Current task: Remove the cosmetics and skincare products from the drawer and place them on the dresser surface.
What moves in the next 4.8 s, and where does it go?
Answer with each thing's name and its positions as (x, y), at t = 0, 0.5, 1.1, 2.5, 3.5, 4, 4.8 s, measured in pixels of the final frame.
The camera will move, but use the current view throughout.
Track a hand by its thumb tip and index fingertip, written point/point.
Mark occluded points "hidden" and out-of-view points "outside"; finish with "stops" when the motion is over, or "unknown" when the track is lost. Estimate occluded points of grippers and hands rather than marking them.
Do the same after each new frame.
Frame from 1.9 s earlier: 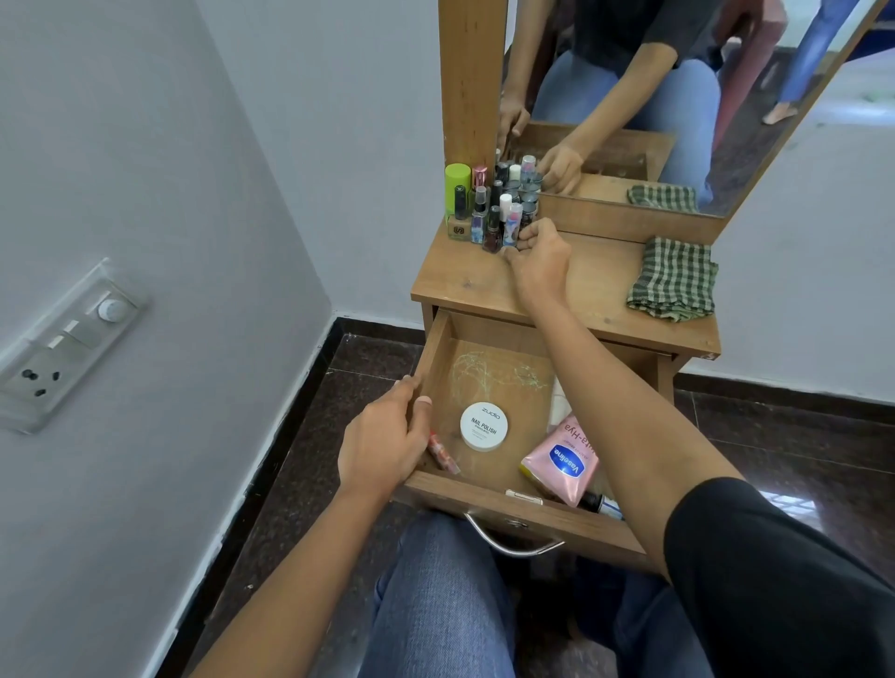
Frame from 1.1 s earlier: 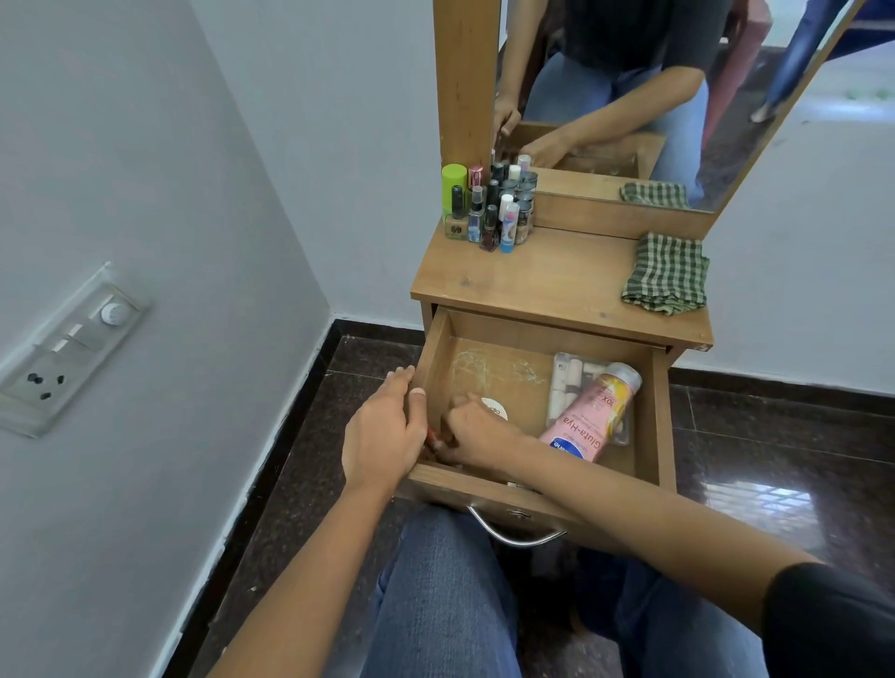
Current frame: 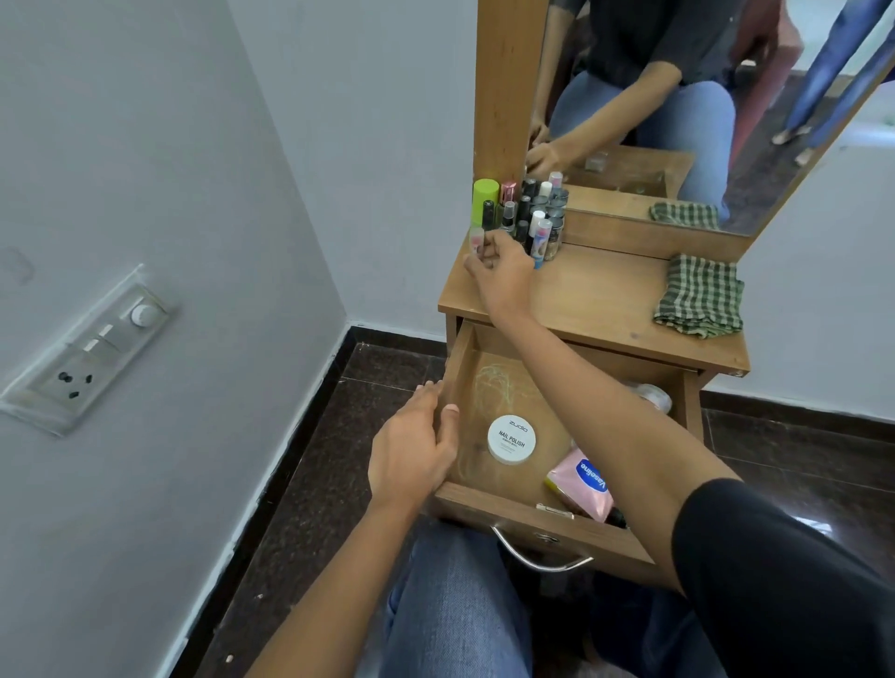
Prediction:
right hand: (468, 260)/(475, 250) (476, 256)/(487, 249) (475, 299)/(477, 293) (501, 259)/(503, 254) (496, 257)/(500, 253) (532, 347)/(530, 341) (604, 513)/(603, 492)

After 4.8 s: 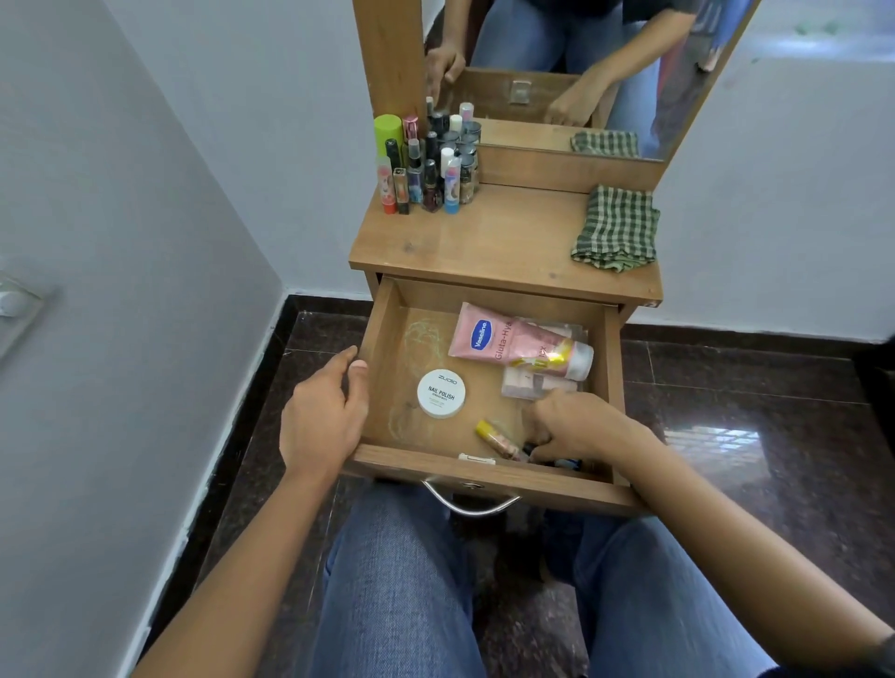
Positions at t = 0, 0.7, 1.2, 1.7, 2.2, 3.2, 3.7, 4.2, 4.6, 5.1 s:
light blue nail polish bottle with black cap: (558, 460) (452, 219) (429, 209) (417, 199) stops
yellow lip balm: (499, 440) (499, 440) (499, 440) (499, 440) (499, 440) (475, 270) (434, 199) (438, 193) (436, 190) (431, 187)
right hand: (532, 453)/(533, 433) (451, 206)/(456, 202) (426, 229)/(436, 211) (419, 212)/(431, 205) (416, 275)/(423, 274) (462, 281)/(474, 263) (440, 223)/(446, 208) (441, 216)/(448, 203) (440, 216)/(451, 204) (510, 362)/(512, 321)

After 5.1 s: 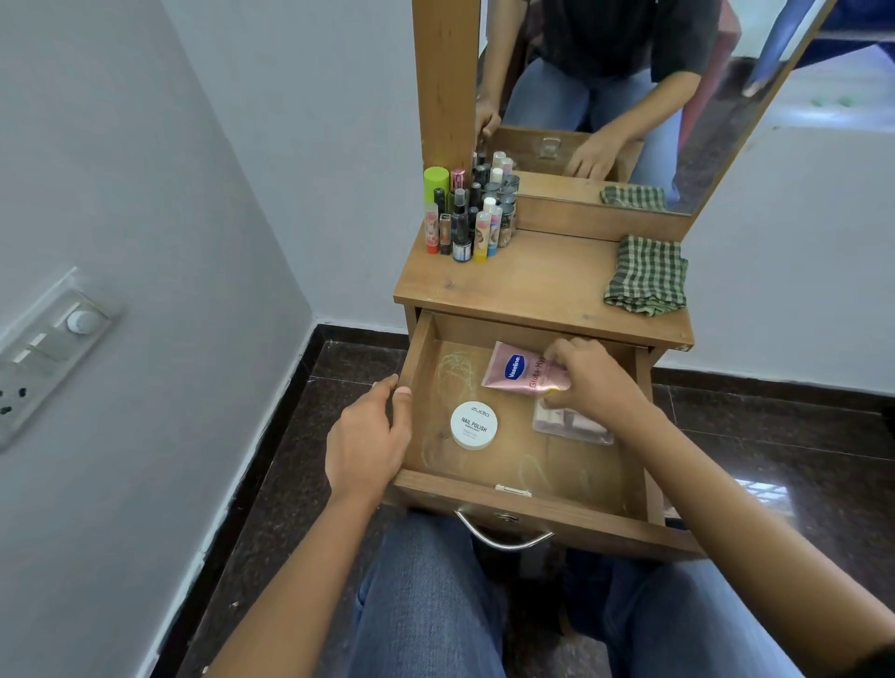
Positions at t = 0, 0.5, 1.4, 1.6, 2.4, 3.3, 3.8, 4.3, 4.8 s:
pink Vaseline lotion tube: (536, 373) (534, 387) (440, 213) (425, 207) stops
round white jar: (474, 425) (474, 425) (474, 425) (474, 425) (471, 425) (477, 281) stops
clear plastic box of press-on nails: (572, 417) (572, 417) (572, 417) (572, 417) (572, 417) (572, 417) (572, 417) (608, 405) (600, 400)
right hand: (542, 398)/(545, 358) (560, 409)/(558, 370) (428, 258)/(455, 233) (418, 263)/(444, 235) (470, 451)/(463, 400) (468, 296)/(484, 263) (466, 292)/(479, 262) (539, 406)/(549, 395) (570, 408)/(579, 407)

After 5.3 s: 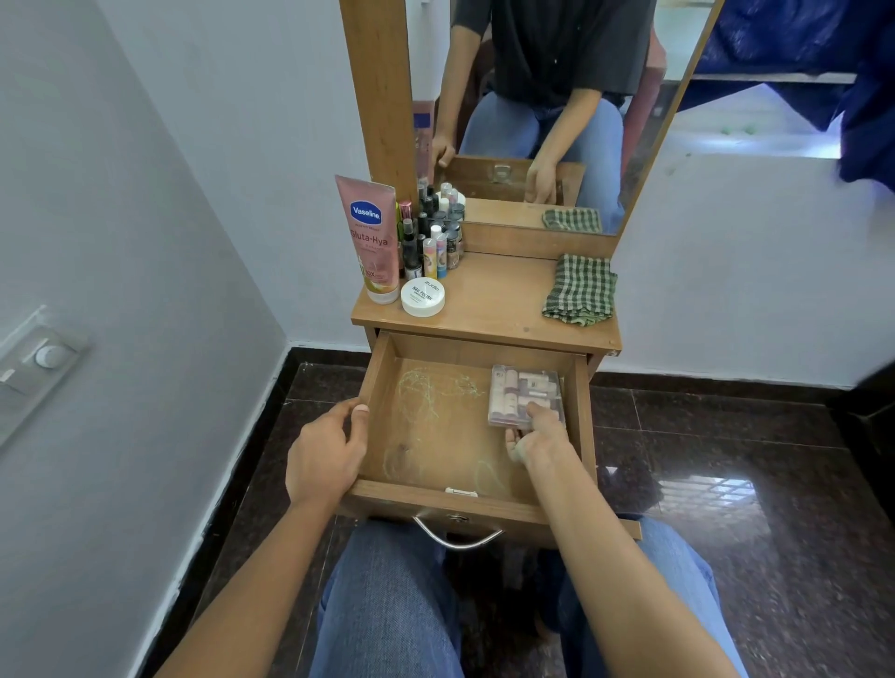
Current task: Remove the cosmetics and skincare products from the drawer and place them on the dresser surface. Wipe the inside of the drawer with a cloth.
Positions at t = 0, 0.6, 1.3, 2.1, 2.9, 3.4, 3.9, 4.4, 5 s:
clear plastic box of press-on nails: (526, 398) (504, 317) (503, 296) (502, 279) stops
green checkered cloth: (580, 289) (580, 289) (580, 289) (589, 278) (553, 359) (535, 406) stops
right hand: (519, 399)/(524, 407) (499, 326)/(509, 330) (498, 322)/(499, 298) (556, 293)/(557, 282) (547, 362)/(550, 367) (545, 432)/(540, 420) (516, 427)/(546, 394) (520, 414)/(541, 384) (506, 414)/(540, 384)

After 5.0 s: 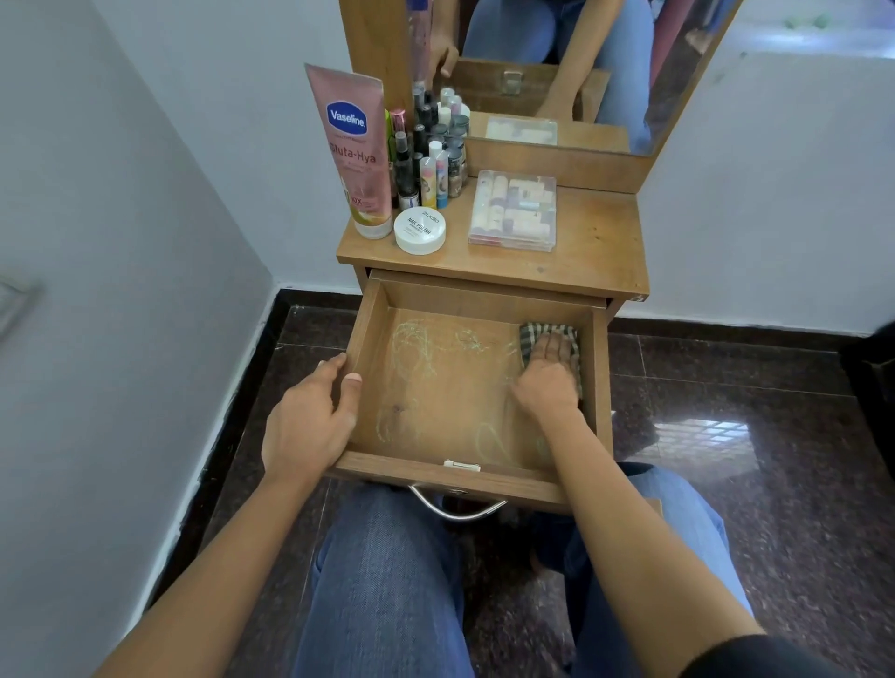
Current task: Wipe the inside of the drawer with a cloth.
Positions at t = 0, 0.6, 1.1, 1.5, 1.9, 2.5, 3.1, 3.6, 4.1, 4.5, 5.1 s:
green checkered cloth: (550, 354) (548, 356) (534, 358) (525, 350) (529, 349) (515, 352) (441, 335) (459, 335) (456, 373) (412, 335) (412, 337)
right hand: (513, 365)/(551, 332) (528, 369)/(549, 337) (513, 378)/(532, 339) (509, 369)/(520, 327) (508, 367)/(526, 327) (506, 376)/(511, 333) (438, 358)/(427, 318) (457, 356)/(445, 320) (458, 400)/(435, 365) (408, 358)/(394, 324) (413, 362)/(392, 327)

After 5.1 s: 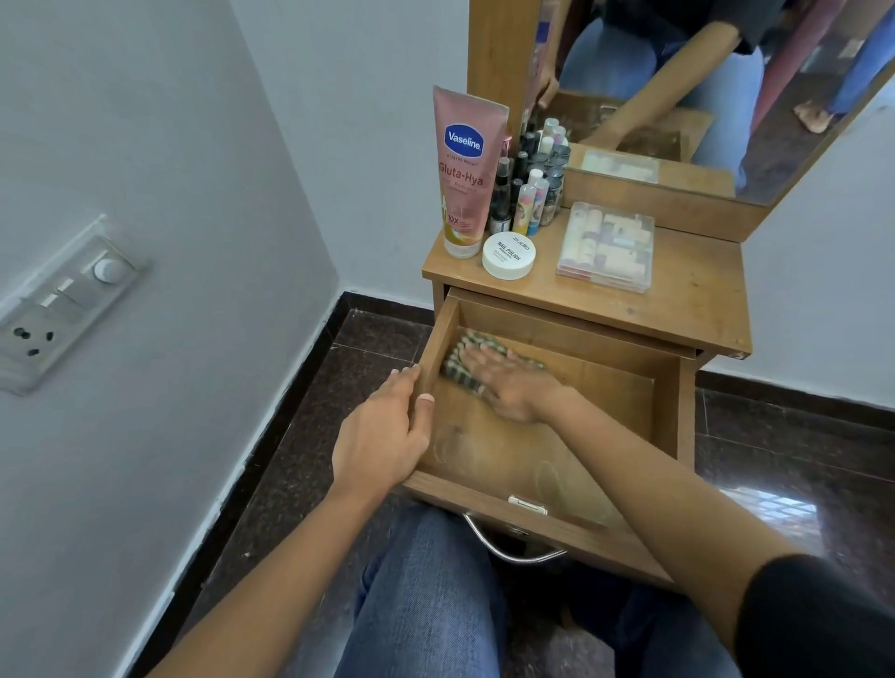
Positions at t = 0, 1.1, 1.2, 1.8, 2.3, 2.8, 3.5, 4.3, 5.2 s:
green checkered cloth: (481, 361) (481, 363) (475, 389) (484, 351) (470, 406) (483, 351) (598, 389) (505, 360) (589, 386)
right hand: (478, 385)/(462, 347) (467, 388)/(454, 346) (461, 417)/(443, 373) (476, 370)/(459, 334) (455, 431)/(437, 393) (470, 370)/(461, 337) (577, 409)/(581, 366) (488, 378)/(489, 341) (564, 404)/(571, 364)

